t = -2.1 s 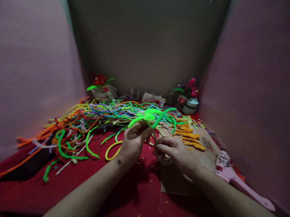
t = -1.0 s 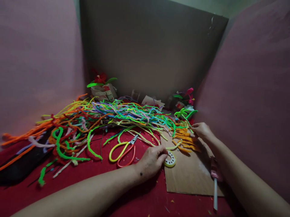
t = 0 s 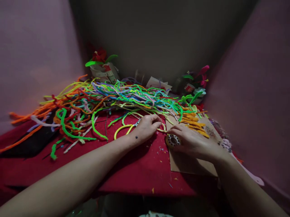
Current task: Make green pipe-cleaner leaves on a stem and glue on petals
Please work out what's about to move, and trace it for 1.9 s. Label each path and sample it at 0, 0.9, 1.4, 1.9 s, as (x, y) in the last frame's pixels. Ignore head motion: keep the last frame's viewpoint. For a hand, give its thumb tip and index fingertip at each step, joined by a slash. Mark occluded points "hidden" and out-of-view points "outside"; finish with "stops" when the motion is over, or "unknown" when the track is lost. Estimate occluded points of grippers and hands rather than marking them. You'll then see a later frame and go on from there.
pale yellow-green pipe cleaner: (163, 131) (165, 132) (159, 115) hidden
left hand: (160, 123)/(163, 126) (153, 125)/(154, 129) (146, 113)/(147, 115) (122, 112)/(124, 114)
right hand: (174, 145)/(166, 135) (180, 146)/(174, 134) (180, 133)/(175, 129) (165, 146)/(165, 147)

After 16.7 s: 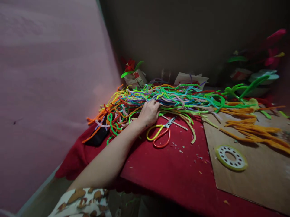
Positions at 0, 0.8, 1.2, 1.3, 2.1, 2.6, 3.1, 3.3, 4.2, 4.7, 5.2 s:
pile of multicoloured pipe cleaners: (159, 99) (159, 99) (159, 99) (159, 99) (159, 99) (159, 94) (157, 89) (157, 88) (157, 92) (157, 93) (154, 93)
left hand: (160, 111)/(162, 107) (160, 110)/(163, 105) (163, 109)/(167, 105) (162, 108)/(166, 106) (157, 114)/(162, 115) (152, 106)/(161, 102) (153, 107)/(157, 108) (147, 107)/(150, 107) (139, 106)/(146, 104) (146, 111)/(149, 112) (147, 114)/(148, 117)

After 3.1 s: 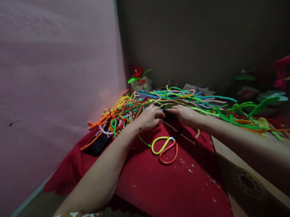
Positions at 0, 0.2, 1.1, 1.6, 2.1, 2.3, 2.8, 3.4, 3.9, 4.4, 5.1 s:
thin wire stem with pale tip: hidden hidden hidden hidden hidden hidden (158, 115) (178, 115) (220, 122) (242, 115) (239, 142)
orange pipe-cleaner petal: hidden hidden hidden hidden hidden hidden hidden hidden hidden (251, 155) (266, 159)
left hand: (160, 117)/(164, 118) (153, 116)/(155, 116) (144, 114)/(151, 113) (151, 120)/(154, 121) (153, 124)/(153, 127) (153, 121)/(153, 124) (155, 117)/(157, 119) (184, 123)/(187, 122) (234, 115)/(229, 122) (258, 120)/(249, 125) (259, 159)/(246, 161)
right hand: (177, 115)/(165, 111) (177, 113)/(166, 111) (170, 122)/(166, 124) (172, 119)/(170, 121) (172, 116)/(172, 115) (172, 116)/(171, 114) (171, 117)/(168, 118) (185, 131)/(184, 133) (223, 152)/(218, 157) (271, 157)/(262, 156) (278, 159)/(265, 163)

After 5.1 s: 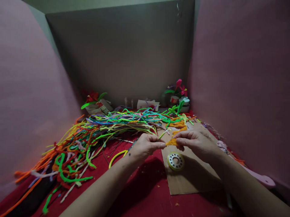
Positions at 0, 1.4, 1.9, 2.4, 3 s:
thin wire stem with pale tip: (159, 137) (133, 126) (137, 126) stops
orange pipe-cleaner petal: (172, 143) (145, 122) (148, 125) stops
pink hot glue gun: (224, 149) (180, 129) (168, 142) stops
left hand: (167, 145)/(165, 148) (143, 130)/(141, 133) (144, 132)/(144, 134) stops
right hand: (175, 141)/(174, 145) (171, 142)/(167, 124) (165, 151)/(158, 135) (165, 151)/(158, 135) (164, 153)/(158, 137)

